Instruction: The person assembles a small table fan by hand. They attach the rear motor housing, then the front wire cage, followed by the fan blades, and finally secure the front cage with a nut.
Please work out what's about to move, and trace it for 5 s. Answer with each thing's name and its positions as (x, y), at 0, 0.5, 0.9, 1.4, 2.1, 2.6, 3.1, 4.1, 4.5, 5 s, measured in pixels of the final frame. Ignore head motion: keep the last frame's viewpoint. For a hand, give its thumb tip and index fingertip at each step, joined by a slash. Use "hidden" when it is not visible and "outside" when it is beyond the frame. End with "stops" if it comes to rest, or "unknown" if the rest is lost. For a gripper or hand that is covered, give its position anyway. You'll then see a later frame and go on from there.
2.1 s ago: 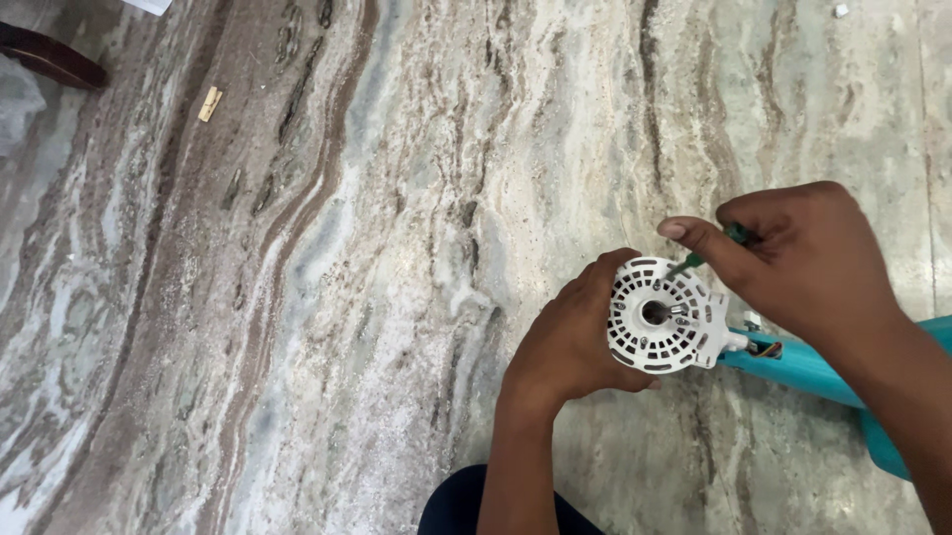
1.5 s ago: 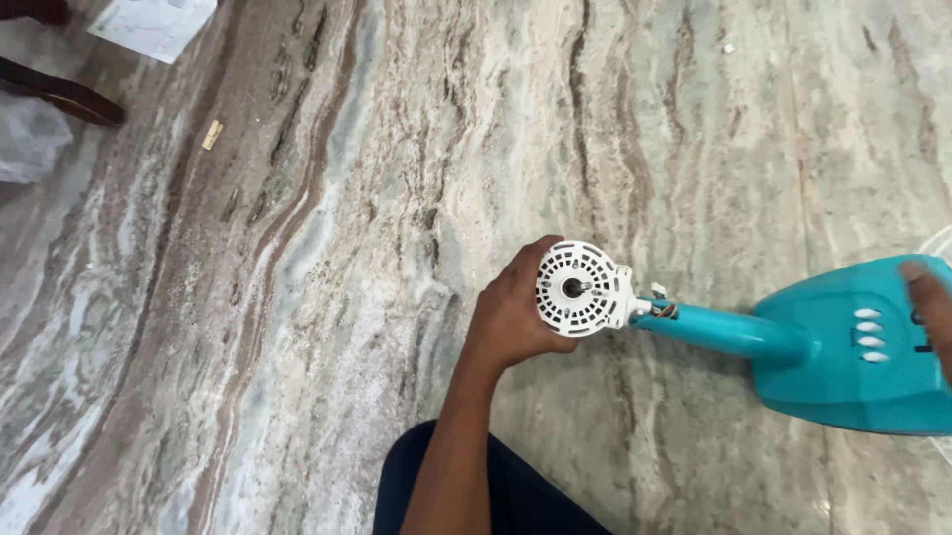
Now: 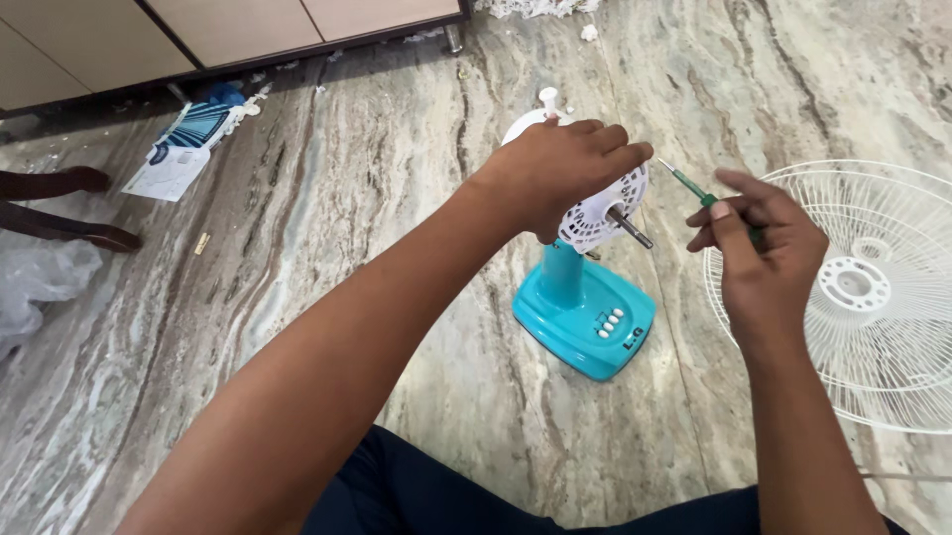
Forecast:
teal table fan body with white motor: (565, 238) (571, 241) (571, 240) (572, 242) (569, 241) (569, 241) (540, 244) (517, 205) stops
green screwdriver: (702, 196) (692, 216) (688, 213) (685, 215) (684, 219) (669, 214) hidden hidden (592, 411) (787, 321)
white rear wire cage with perforated hub: (852, 285) (852, 285) (852, 285) (852, 285) (852, 285) (852, 285) (852, 285) (772, 151) (584, 266) (511, 231)
left hand: (543, 230)/(642, 148) (552, 229)/(648, 142) (555, 231)/(651, 142) (555, 233)/(653, 142) (551, 230)/(657, 142) (554, 232)/(660, 140) (496, 212)/(599, 182) (488, 310)/(457, 242) (414, 288)/(416, 271) (372, 255)/(374, 240)
right hand: (718, 212)/(718, 185) (681, 224)/(686, 199) (676, 221)/(680, 196) (672, 219)/(672, 197) (665, 218)/(673, 212) (679, 203)/(658, 230) (728, 301)/(785, 278) (636, 338)/(630, 336) (577, 444)/(615, 418) (747, 304)/(777, 350)

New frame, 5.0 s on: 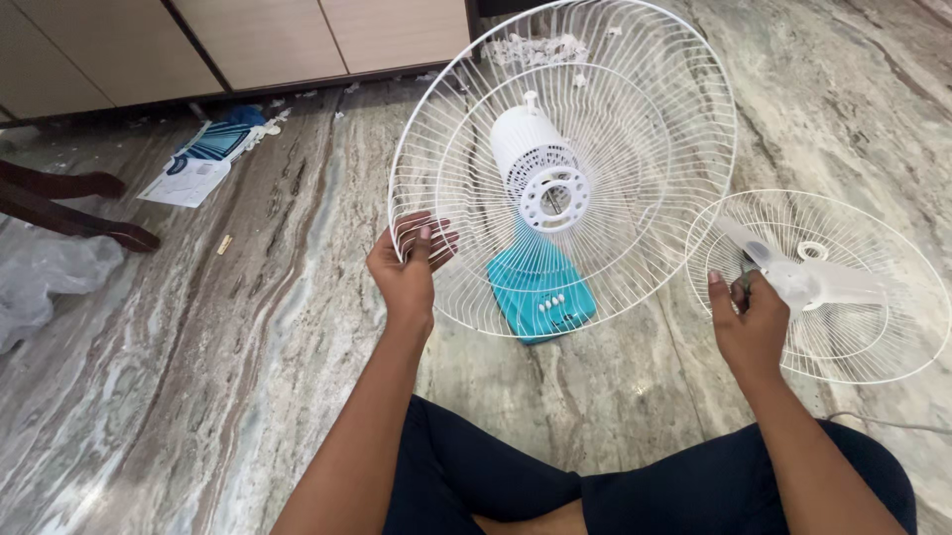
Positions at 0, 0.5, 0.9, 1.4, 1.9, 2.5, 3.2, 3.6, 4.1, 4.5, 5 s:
green screwdriver: (742, 287) (859, 217) (860, 186) (851, 291) (813, 358) (791, 284) (755, 166) (635, 179) (613, 204) (592, 321) hidden
white rear wire cage with perforated hub: (555, 198) (533, 172) (540, 161) (534, 149) (535, 130) (536, 125) (522, 127) (513, 134) (507, 132) (505, 128) (502, 126)
white plastic lock nut: (812, 251) (812, 251) (812, 251) (812, 251) (812, 251) (771, 207) (718, 151) (605, 149) (509, 262) (509, 262) (553, 314)
translucent three-blade fan propeller: (797, 284) (797, 284) (797, 284) (797, 284) (797, 284) (753, 310) (722, 277) stops
left hand: (427, 228)/(428, 217) (416, 201)/(415, 189) (424, 193)/(424, 182) (421, 215)/(417, 205) (419, 219)/(417, 213) (419, 220)/(417, 213) (432, 214)/(428, 205) (438, 213)/(435, 203) (439, 217)/(437, 207) stops
right hand: (713, 275)/(736, 310) (819, 210)/(850, 253) (822, 186)/(844, 226) (805, 290)/(841, 315) (772, 363)/(805, 379) (738, 276)/(747, 255) (712, 165)/(733, 165) (606, 174)/(606, 127) (589, 185)/(595, 192) (579, 333)/(583, 318) (638, 477)/(626, 432)

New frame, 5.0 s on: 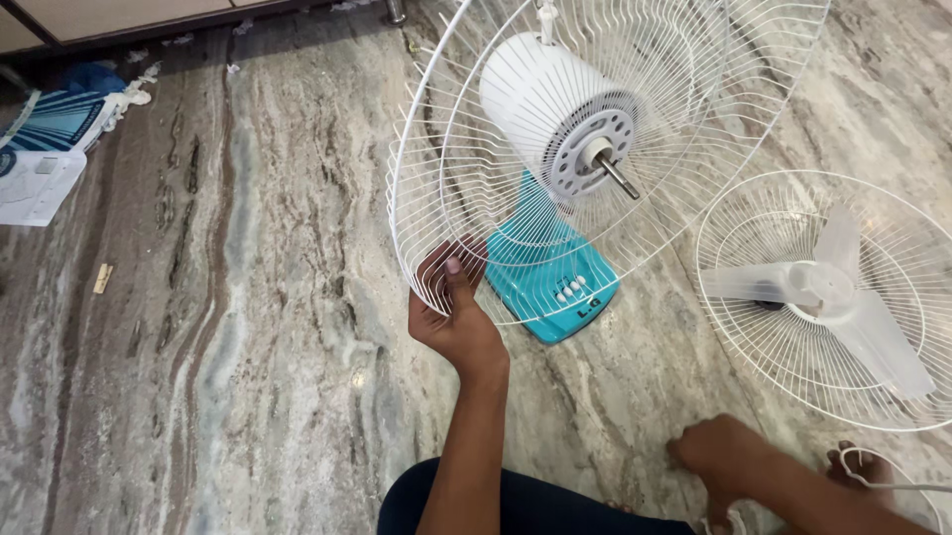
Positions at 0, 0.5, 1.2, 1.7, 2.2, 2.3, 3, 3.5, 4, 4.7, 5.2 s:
teal table fan body with white motor: (550, 186) (550, 186) (550, 186) (550, 186) (550, 186) (550, 186) (541, 192) (523, 210) stops
green screwdriver: hidden hidden (666, 193) (654, 202) (621, 181) (621, 182) (633, 180) (637, 199) (650, 185) (648, 175) (658, 178)
white rear wire cage with perforated hub: (592, 152) (593, 151) (580, 151) (583, 149) (585, 139) (586, 173) stops
white plastic lock nut: (621, 369) (693, 434) (631, 186) (615, 170) (596, 146) (601, 146) (605, 150) (598, 176) (603, 171) (600, 177) (598, 177)
left hand: (452, 258)/(448, 246) (452, 258)/(447, 243) (450, 260)/(446, 245) (454, 259)/(450, 245) (418, 297)/(421, 247) (328, 296)/(377, 225) (534, 113)/(509, 57) (520, 102)/(485, 92) (500, 94)/(487, 100) stops
right hand: (725, 527)/(695, 466) (683, 432)/(679, 409) (603, 198)/(619, 170) (605, 209)/(631, 164) (585, 181)/(611, 127) (588, 180)/(612, 124) (592, 190)/(609, 120) (580, 222)/(598, 161) (587, 198)/(603, 166) (589, 182)/(598, 186) (592, 207)/(609, 165)

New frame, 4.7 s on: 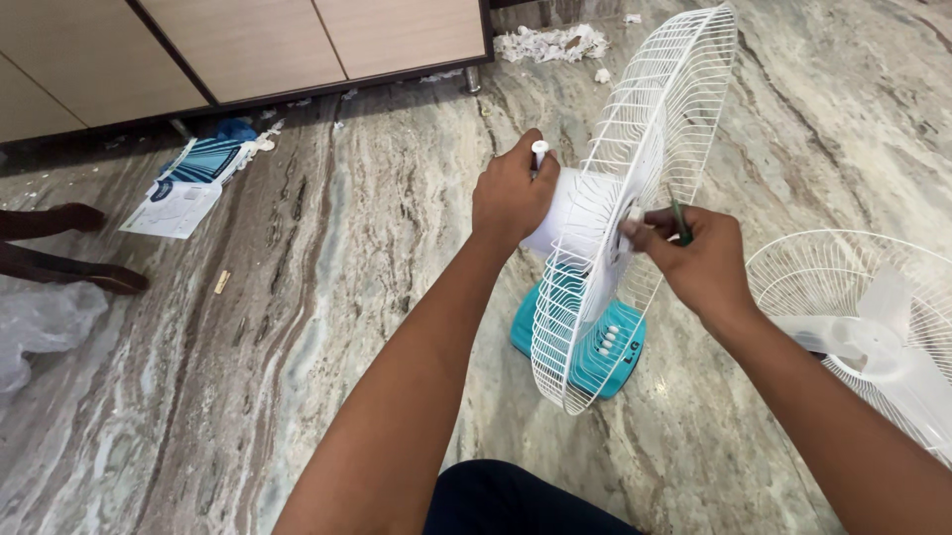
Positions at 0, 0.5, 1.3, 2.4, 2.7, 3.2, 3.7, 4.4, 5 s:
green screwdriver: (681, 226) (690, 229) (686, 246) (687, 238) (691, 216) (687, 212) (688, 224) (686, 211) (703, 218)
left hand: (553, 156)/(543, 159) (551, 155)/(543, 158) (551, 157)/(543, 158) (561, 154)/(552, 153) (560, 154)/(553, 153) (562, 154)/(554, 150) (566, 152)/(556, 147) (567, 152)/(555, 150) (568, 152)/(558, 143)
right hand: (627, 229)/(637, 233) (629, 250)/(647, 215) (622, 256)/(651, 210) (626, 254)/(641, 215) (645, 212)/(650, 220) (651, 213)/(647, 236) (641, 231)/(651, 243) (647, 210)/(648, 234) (642, 224)/(653, 240)

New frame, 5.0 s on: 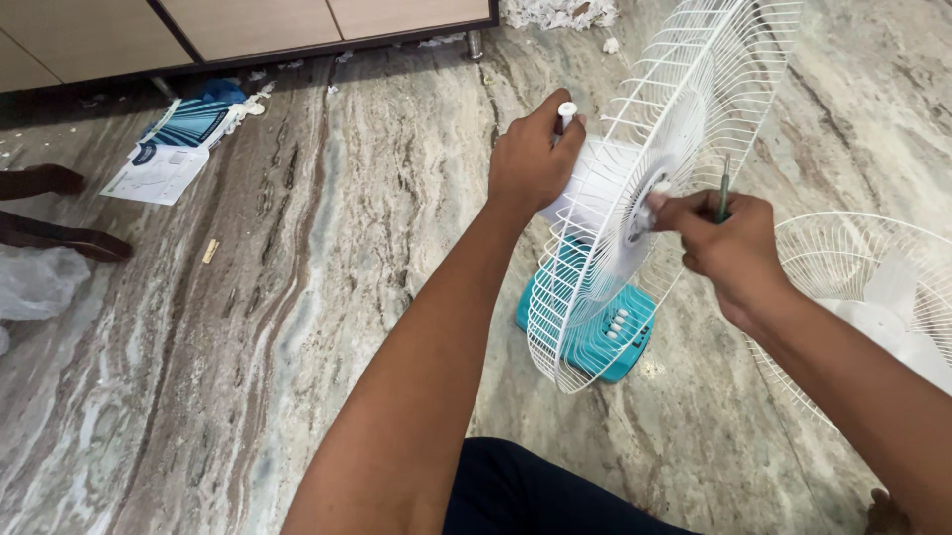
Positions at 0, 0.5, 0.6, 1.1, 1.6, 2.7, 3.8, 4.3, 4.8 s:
teal table fan body with white motor: (585, 230) (585, 230) (586, 229) (585, 232) (590, 230) (592, 228) (606, 227) (587, 232) (519, 173)
green screwdriver: (723, 193) (696, 231) (700, 227) (718, 185) (686, 234) (698, 233) hidden hidden hidden
white rear wire cage with perforated hub: (644, 202) (644, 202) (644, 202) (644, 202) (644, 202) (644, 202) (644, 202) (617, 208) (534, 136)
white plastic lock nut: (652, 208) (651, 207) (652, 202) (649, 209) (643, 214) (652, 209) (548, 136) stops
translucent three-blade fan propeller: (878, 327) (878, 327) (878, 327) (878, 327) (878, 327) (878, 327) (878, 327) (833, 288) (938, 197)
left hand: (582, 121)/(571, 111) (583, 121)/(572, 112) (583, 120)/(570, 117) (583, 122)/(572, 116) (590, 120)/(578, 115) (589, 123)/(580, 111) (536, 380)/(457, 335) (506, 317)/(492, 302) (463, 245)/(445, 235)
right hand: (658, 199)/(668, 217) (643, 235)/(663, 188) (645, 225)/(664, 186) (662, 185)/(661, 215) (637, 234)/(658, 203) (643, 232)/(668, 206) (854, 363)/(950, 340) (799, 348)/(869, 324) (877, 288)/outside

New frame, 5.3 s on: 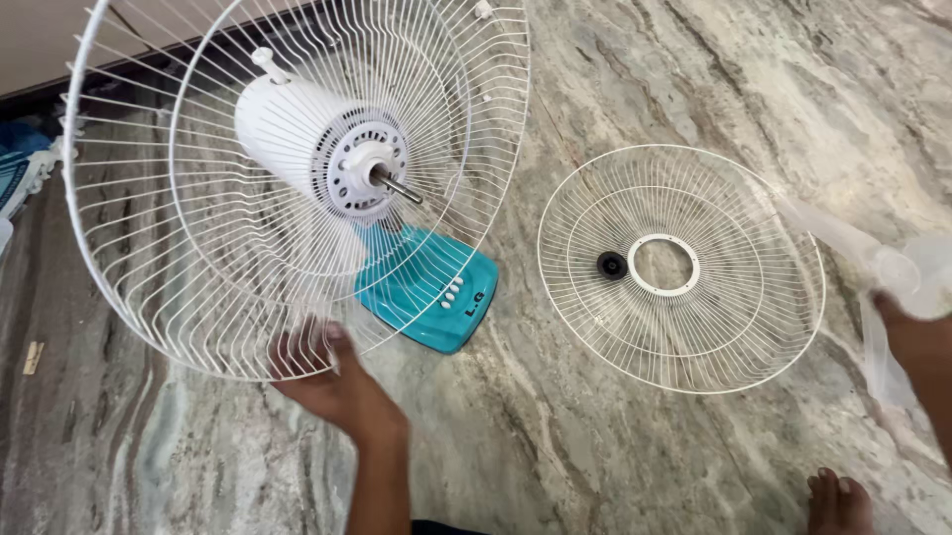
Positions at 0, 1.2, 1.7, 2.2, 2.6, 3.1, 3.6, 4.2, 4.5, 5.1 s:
green screwdriver: hidden (663, 281) (658, 261) (652, 233) (645, 201) (535, 190) (520, 168) (519, 163) (535, 166) (523, 176)
white rear wire cage with perforated hub: (367, 168) (367, 168) (367, 168) (367, 168) (367, 168) (367, 168) (396, 141) (405, 153) (406, 157) (412, 160)
translucent three-blade fan propeller: (898, 270) (894, 283) (895, 273) (767, 251) (480, 202) (337, 340) (429, 207) (423, 218) (435, 224) (418, 235)
black round blade cap: (611, 266) (640, 286) (631, 288) stops
left hand: (343, 333)/(302, 342) (572, 367)/(543, 346) (536, 364)/(518, 343) (538, 353)/(522, 330) (410, 334)/(365, 271) (302, 411)/(289, 353) (254, 45)/outside (245, 89)/(214, 37) (252, 83)/(220, 45) (257, 81)/(232, 56)
right hand: (883, 298)/(919, 302) (639, 294)/(644, 284) (847, 290)/(866, 299) unknown

